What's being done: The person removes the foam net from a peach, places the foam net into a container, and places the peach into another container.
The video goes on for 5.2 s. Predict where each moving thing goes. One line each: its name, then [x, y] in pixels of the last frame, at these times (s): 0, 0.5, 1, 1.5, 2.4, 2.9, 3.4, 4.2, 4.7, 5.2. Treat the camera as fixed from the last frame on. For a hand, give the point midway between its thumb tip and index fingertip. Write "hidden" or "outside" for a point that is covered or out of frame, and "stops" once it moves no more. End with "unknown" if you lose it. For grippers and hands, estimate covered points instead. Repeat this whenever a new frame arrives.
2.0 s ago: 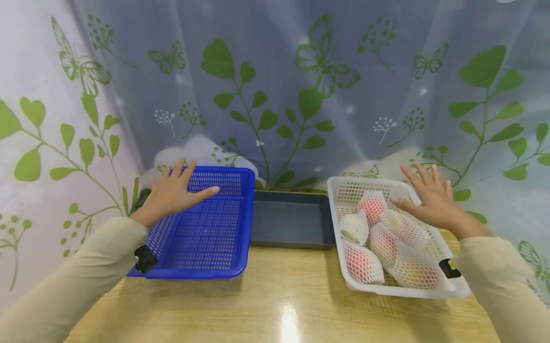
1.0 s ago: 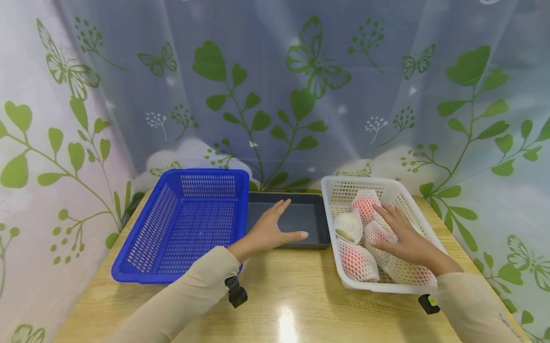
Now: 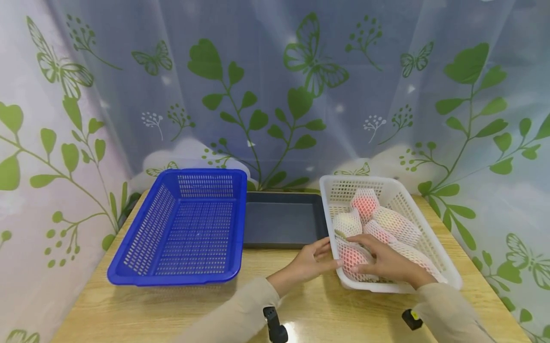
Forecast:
pink-red peach: [354, 261] [355, 259] [356, 258] [359, 255] [365, 245] [362, 236] [346, 233] [318, 242] [301, 244] [291, 253]
white foam net: [355, 262] [354, 259] [355, 258] [358, 256] [364, 246] [360, 235] [344, 232] [315, 242] [299, 243] [289, 252]
left hand: [333, 245] [334, 248] [334, 250] [334, 250] [334, 250] [332, 249] [326, 235] [306, 233] [290, 236] [280, 247]
right hand: [345, 249] [341, 254] [342, 253] [347, 246] [355, 235] [354, 225] [338, 225] [310, 233] [300, 234] [293, 247]

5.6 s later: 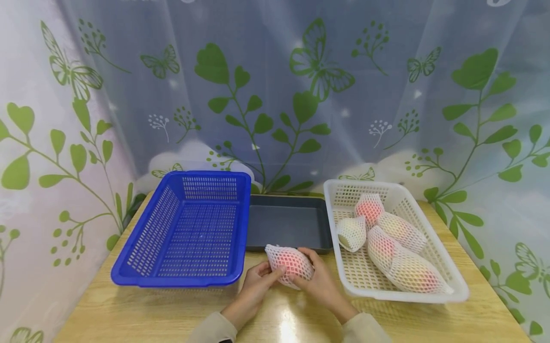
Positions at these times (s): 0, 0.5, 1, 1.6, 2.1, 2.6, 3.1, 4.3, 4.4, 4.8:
left hand: [282, 258] [282, 262] [281, 262] [278, 261] [277, 263] [277, 263] [279, 258] [264, 222] stops
right hand: [293, 257] [292, 257] [290, 253] [293, 253] [293, 252] [297, 251] [298, 251] [331, 227] [333, 228] [335, 231]

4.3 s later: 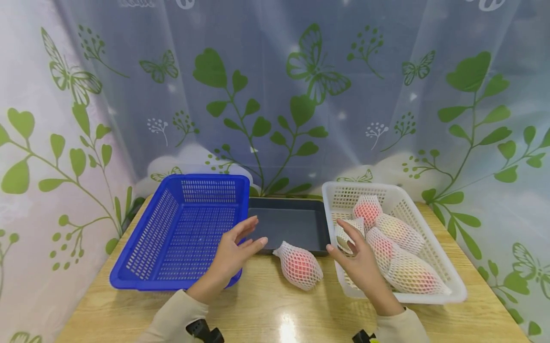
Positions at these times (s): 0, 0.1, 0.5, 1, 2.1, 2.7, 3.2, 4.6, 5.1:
pink-red peach: [300, 267] [300, 267] [300, 267] [300, 267] [299, 266] [297, 265] [298, 265] [300, 247] [301, 246]
white foam net: [299, 266] [299, 266] [299, 266] [299, 266] [297, 264] [296, 263] [295, 263] [296, 245] [297, 244]
left hand: [262, 225] [261, 225] [260, 224] [265, 224] [288, 244] [289, 251] [288, 251] [272, 229] [274, 231]
right hand: [329, 229] [331, 230] [333, 233] [327, 234] [298, 257] [297, 258] [296, 258] [298, 240] [299, 239]

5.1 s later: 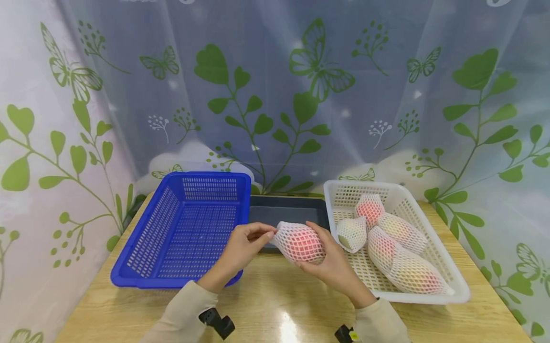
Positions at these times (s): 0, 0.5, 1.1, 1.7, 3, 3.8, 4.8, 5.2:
pink-red peach: [302, 245] [302, 246] [298, 245] [290, 243] [260, 224] [210, 226] [177, 252] [175, 255]
white foam net: [299, 243] [299, 244] [295, 244] [293, 243] [287, 226] [282, 215] [267, 234] [266, 235]
left hand: [275, 229] [277, 232] [286, 241] [285, 239] [255, 219] [210, 220] [180, 243] [178, 247]
right hand: [301, 238] [299, 239] [298, 238] [301, 237] [302, 216] [295, 205] [279, 223] [277, 227]

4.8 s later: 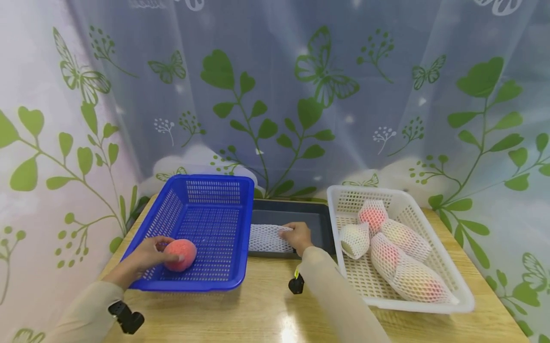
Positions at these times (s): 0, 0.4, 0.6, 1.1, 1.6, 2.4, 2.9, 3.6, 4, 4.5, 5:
left hand: [183, 246] [181, 250] [181, 250] [181, 250] [183, 247] [214, 221] [251, 217] [295, 231] [319, 243] [333, 252] [336, 255]
right hand: [281, 228] [280, 232] [280, 231] [280, 230] [282, 225] [290, 201] [316, 198] [363, 213] [393, 231] [409, 256] [401, 271]

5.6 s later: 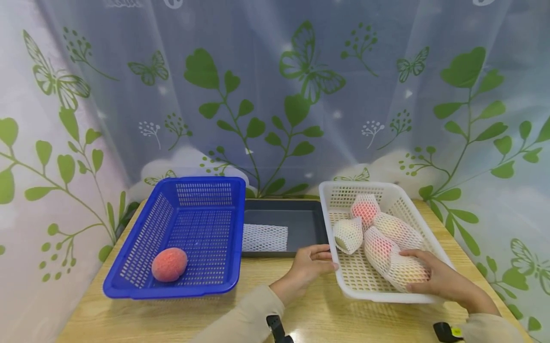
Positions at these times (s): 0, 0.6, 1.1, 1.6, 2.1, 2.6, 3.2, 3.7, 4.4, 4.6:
yellowish peach in foam net: [408, 272] [412, 267] [415, 262] [394, 249] [356, 242] [331, 244] [308, 244] [294, 247] [286, 259] [283, 263]
left hand: [331, 252] [331, 252] [332, 252] [331, 252] [325, 242] [314, 230] [309, 237] [298, 239] [285, 249] [282, 252]
right hand: [394, 262] [402, 256] [405, 251] [385, 239] [352, 234] [328, 235] [307, 236] [295, 239] [291, 253] [289, 256]

